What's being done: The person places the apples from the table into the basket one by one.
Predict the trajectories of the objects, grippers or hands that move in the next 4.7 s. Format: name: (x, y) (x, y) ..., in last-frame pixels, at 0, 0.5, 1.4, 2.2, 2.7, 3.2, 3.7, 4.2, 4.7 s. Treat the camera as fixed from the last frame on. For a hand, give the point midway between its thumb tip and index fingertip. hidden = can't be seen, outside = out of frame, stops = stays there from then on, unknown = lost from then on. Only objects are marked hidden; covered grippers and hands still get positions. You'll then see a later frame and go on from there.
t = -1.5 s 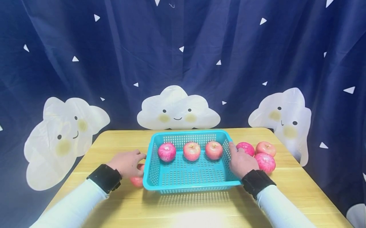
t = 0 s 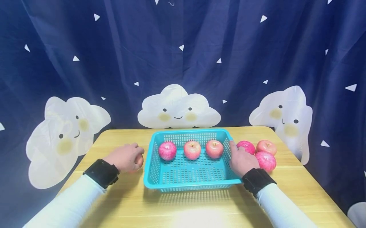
pale red-yellow apple: (136, 161) (143, 149) (170, 149) (181, 160) stops
left hand: (138, 161) (143, 149) (172, 149) (190, 155) (190, 159) (183, 160) (171, 148) (159, 155) (156, 160)

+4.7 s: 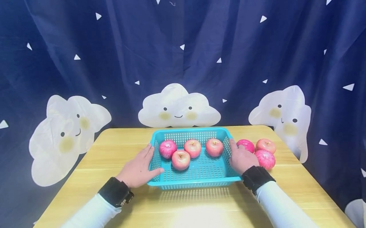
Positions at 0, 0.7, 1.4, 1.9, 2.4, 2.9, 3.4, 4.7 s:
pale red-yellow apple: hidden hidden hidden (250, 167) (250, 167) (250, 167) (251, 168) (239, 146)
right hand: (231, 147) (231, 148) (230, 146) (250, 139) (242, 159) (241, 164) (241, 167) (234, 144)

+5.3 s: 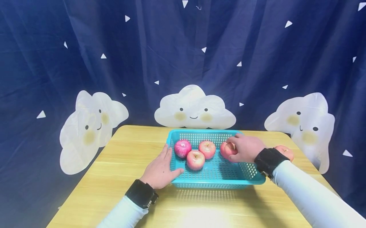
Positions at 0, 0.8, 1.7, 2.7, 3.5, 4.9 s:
pale red-yellow apple: (232, 151) (220, 157) (220, 161) stops
right hand: (228, 151) (214, 158) (215, 162) (224, 151) (242, 142) (258, 151)

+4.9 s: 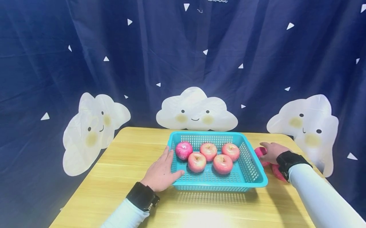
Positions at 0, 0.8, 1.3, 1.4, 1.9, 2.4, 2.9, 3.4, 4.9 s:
deep red apple: (263, 156) (262, 153) (261, 148) (261, 147) (258, 145) (248, 153) (243, 162) (239, 168) (237, 172)
right hand: (260, 153) (257, 152) (259, 147) (259, 146) (255, 144) (244, 155) (239, 162) (235, 168) (232, 172)

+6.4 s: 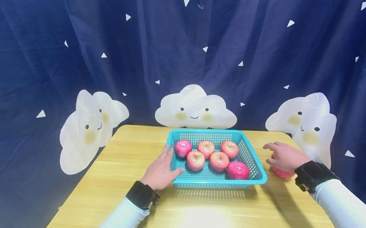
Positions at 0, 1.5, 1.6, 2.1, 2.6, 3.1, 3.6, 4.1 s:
streaked pink-red apple: (283, 169) (282, 168) (282, 168) (282, 168) (275, 161) (269, 155) (262, 150) (237, 152)
right hand: (266, 156) (278, 164) (278, 164) (276, 164) (272, 159) (266, 155) (257, 150) (234, 153)

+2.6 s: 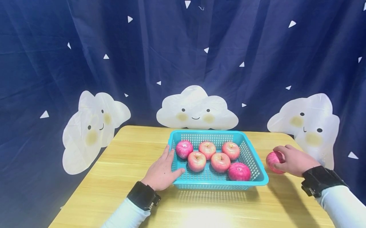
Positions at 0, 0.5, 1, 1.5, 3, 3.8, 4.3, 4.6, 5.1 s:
streaked pink-red apple: (277, 162) (270, 156) (263, 151) (238, 153) (210, 171) stops
right hand: (274, 160) (267, 156) (258, 151) (235, 154) (208, 172) (208, 172) (222, 158) (239, 148) (264, 147)

